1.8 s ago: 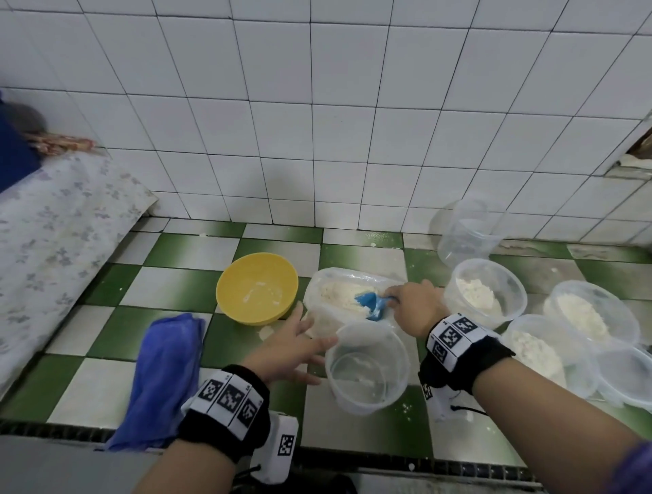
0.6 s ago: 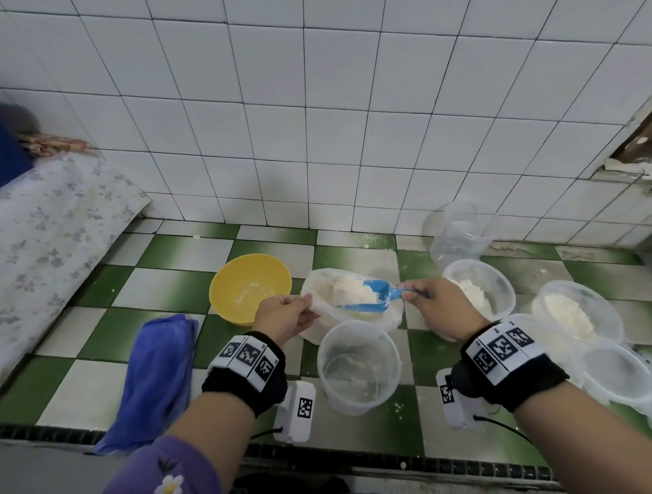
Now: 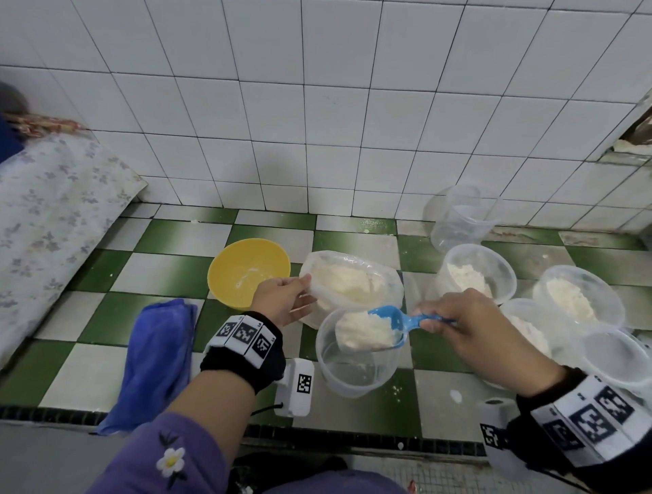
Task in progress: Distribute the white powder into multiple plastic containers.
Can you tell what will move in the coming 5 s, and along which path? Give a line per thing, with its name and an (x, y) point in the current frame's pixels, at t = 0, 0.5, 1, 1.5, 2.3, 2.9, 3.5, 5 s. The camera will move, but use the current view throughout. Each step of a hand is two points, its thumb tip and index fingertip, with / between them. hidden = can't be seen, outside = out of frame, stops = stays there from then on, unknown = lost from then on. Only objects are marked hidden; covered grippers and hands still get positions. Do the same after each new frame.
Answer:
blue plastic scoop: (388, 326) (368, 338) (386, 281) (364, 262) (359, 289) (374, 284) (401, 282) (383, 282)
left hand: (309, 280)/(307, 285) (310, 281)/(308, 284) (307, 268)/(310, 278) (301, 265)/(304, 274) (308, 262)/(311, 271) (308, 270)/(306, 276) (312, 281)/(310, 281) (309, 278)/(309, 287)
right hand: (421, 325)/(405, 320) (423, 343)/(401, 334) (425, 294)/(415, 278) (407, 303)/(390, 278) (376, 290)/(368, 298) (402, 287)/(404, 299) (439, 288)/(441, 311) (423, 294)/(403, 282)

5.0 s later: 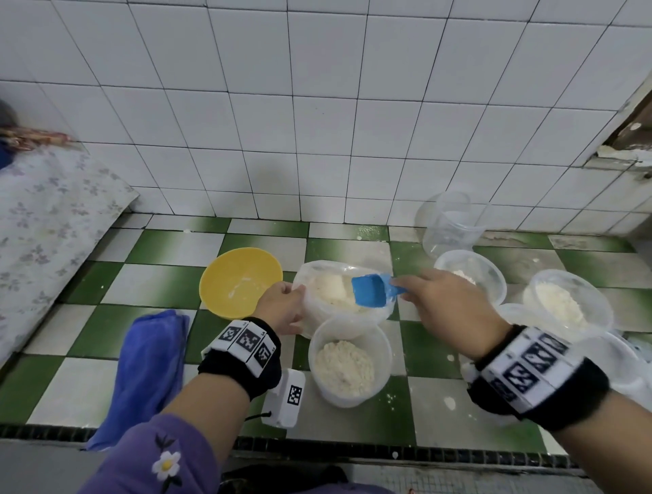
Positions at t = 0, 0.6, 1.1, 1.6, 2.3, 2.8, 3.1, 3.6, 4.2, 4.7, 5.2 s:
blue plastic scoop: (374, 290) (371, 294) (357, 304) (352, 299) (364, 295) (385, 293) (386, 328) (359, 344) (359, 364) (366, 356) (374, 292)
right hand: (413, 302)/(394, 290) (391, 302)/(383, 301) (370, 306)/(363, 307) (376, 303)/(366, 300) (397, 301)/(384, 298) (425, 299)/(406, 295) (427, 327)/(407, 325) (417, 352)/(385, 341) (403, 377)/(389, 377) (416, 360)/(388, 353) (405, 317)/(388, 306)

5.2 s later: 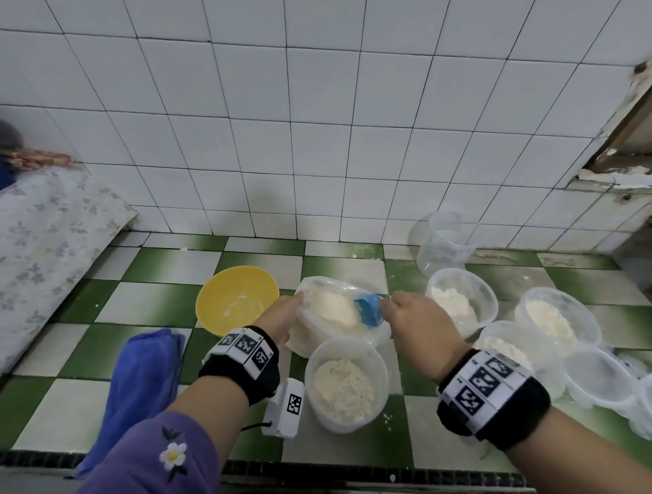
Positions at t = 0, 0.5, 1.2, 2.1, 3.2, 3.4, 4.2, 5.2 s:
blue plastic scoop: (370, 310) (365, 304) (360, 309) (352, 315) (384, 346) (379, 363) (376, 338) (367, 322)
left hand: (301, 296)/(306, 305) (304, 290)/(313, 305) (309, 292)/(301, 310) (309, 305)/(304, 314) (301, 299)/(307, 311) (298, 300)/(308, 312) (313, 315)/(311, 326) (307, 321)/(311, 331)
right hand: (400, 334)/(383, 323) (386, 321)/(371, 304) (391, 317)/(369, 299) (380, 321)/(367, 315) (425, 345)/(404, 345) (415, 368)/(390, 359) (424, 347)/(408, 334) (389, 321)/(379, 320)

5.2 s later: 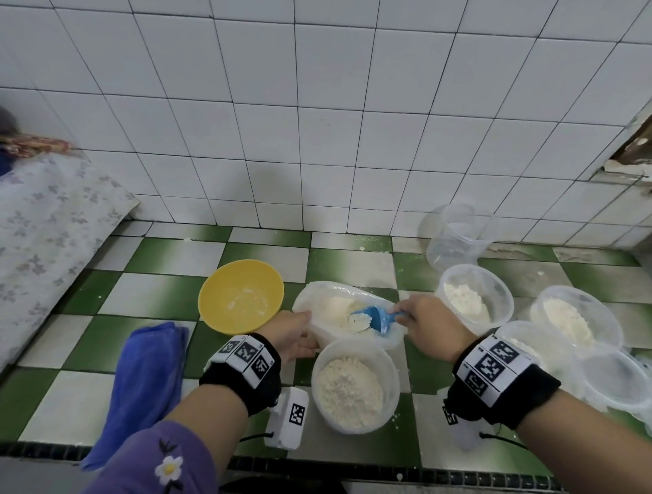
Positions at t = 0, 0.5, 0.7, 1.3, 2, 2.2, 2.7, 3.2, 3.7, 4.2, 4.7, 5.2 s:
blue plastic scoop: (376, 319) (363, 320) (361, 317) (383, 313) (372, 371) (367, 377) (390, 356) (387, 316) (369, 304) (354, 310) (363, 308) (396, 312)
left hand: (314, 317)/(317, 327) (316, 308)/(318, 323) (316, 302)/(313, 315) (307, 293)/(318, 309) (306, 294)/(316, 312) (306, 294)/(315, 313) (305, 295)/(314, 312) (306, 294)/(309, 312) (304, 289)/(313, 309) stops
right hand: (399, 319)/(388, 317) (382, 320)/(374, 321) (393, 322)/(385, 330) (423, 318)/(416, 335) (428, 388)/(393, 378) (425, 390)/(397, 378) (448, 373)/(427, 355) (428, 369)/(410, 334) (393, 318)/(381, 299) (373, 316)/(361, 310) (395, 317)/(383, 314) (438, 325)/(420, 323)

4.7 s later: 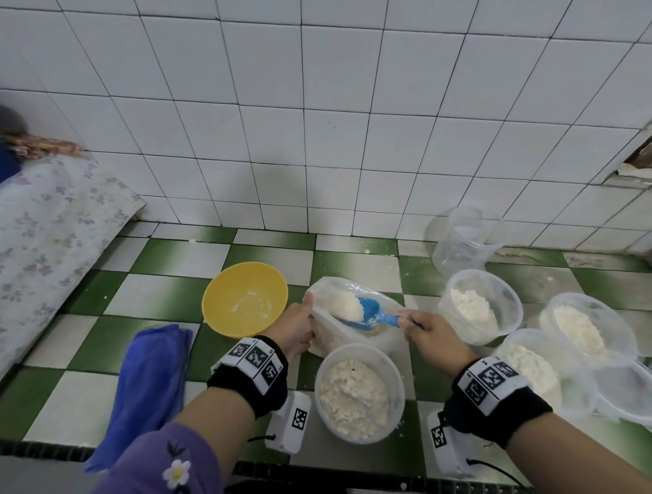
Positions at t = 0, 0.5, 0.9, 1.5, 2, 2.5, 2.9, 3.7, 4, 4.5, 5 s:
blue plastic scoop: (368, 313) (401, 317) (398, 365) (372, 372) (371, 417) (387, 352) (384, 317) (376, 322) stops
plastic bag of white powder: (350, 314) (351, 312) (356, 314) (358, 316) (358, 318) (352, 311) (364, 323) stops
clear plastic container: (359, 393) (359, 393) (359, 393) (359, 393) (359, 393) (359, 393) (359, 393) (354, 392) (375, 380) (582, 246) (536, 260)
left hand: (309, 295)/(323, 312) (310, 294)/(320, 310) (311, 297)/(319, 311) (310, 301)/(315, 312) (312, 302)/(315, 312) (312, 303)/(315, 313) (313, 304)/(317, 314) (313, 308)/(314, 317) (309, 295)/(305, 303) (391, 263)/(381, 263) (439, 237)/(431, 249)
right hand: (400, 322)/(388, 319) (445, 332)/(426, 330) (446, 370)/(423, 365) (447, 390)/(405, 372) (431, 425)/(403, 426) (454, 363)/(426, 349) (419, 320)/(407, 317) (386, 389)/(378, 365) (420, 377)/(400, 360) outside (598, 267)/(589, 261)

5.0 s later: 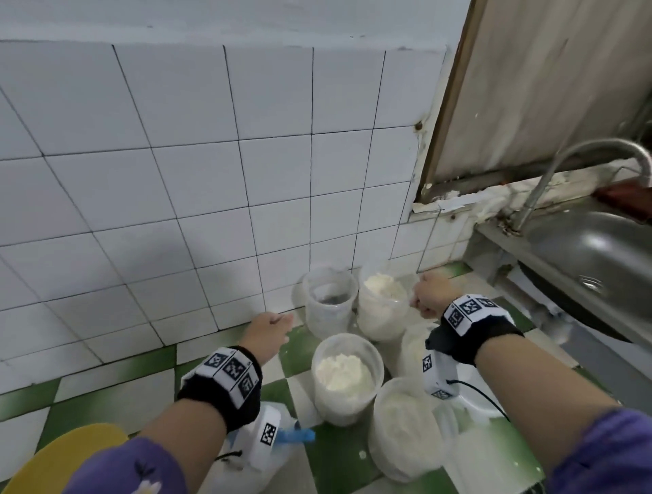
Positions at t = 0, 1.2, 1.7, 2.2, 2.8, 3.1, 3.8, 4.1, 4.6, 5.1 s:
plastic bag of white powder: (255, 458) (255, 458) (255, 458) (255, 458) (255, 458) (220, 447) (223, 432) (220, 439) (217, 447) (219, 451)
clear plastic container: (329, 301) (323, 296) (268, 348) outside outside stops
left hand: (294, 315)/(289, 330) (293, 291)/(292, 287) (232, 331)/(221, 315) outside (171, 460)/(158, 488) (178, 451)/(188, 460) (149, 424)/(182, 425) (147, 432)/(183, 429) (168, 439)/(172, 458) (151, 485)/(168, 485)
right hand: (425, 295)/(417, 293) (387, 295)/(394, 294) (310, 314)/(296, 312) outside (278, 448)/(275, 411) (275, 430)/(279, 406) (276, 391)/(265, 396) (276, 402)/(258, 403) (277, 398)/(268, 421) (287, 433)/(275, 428)

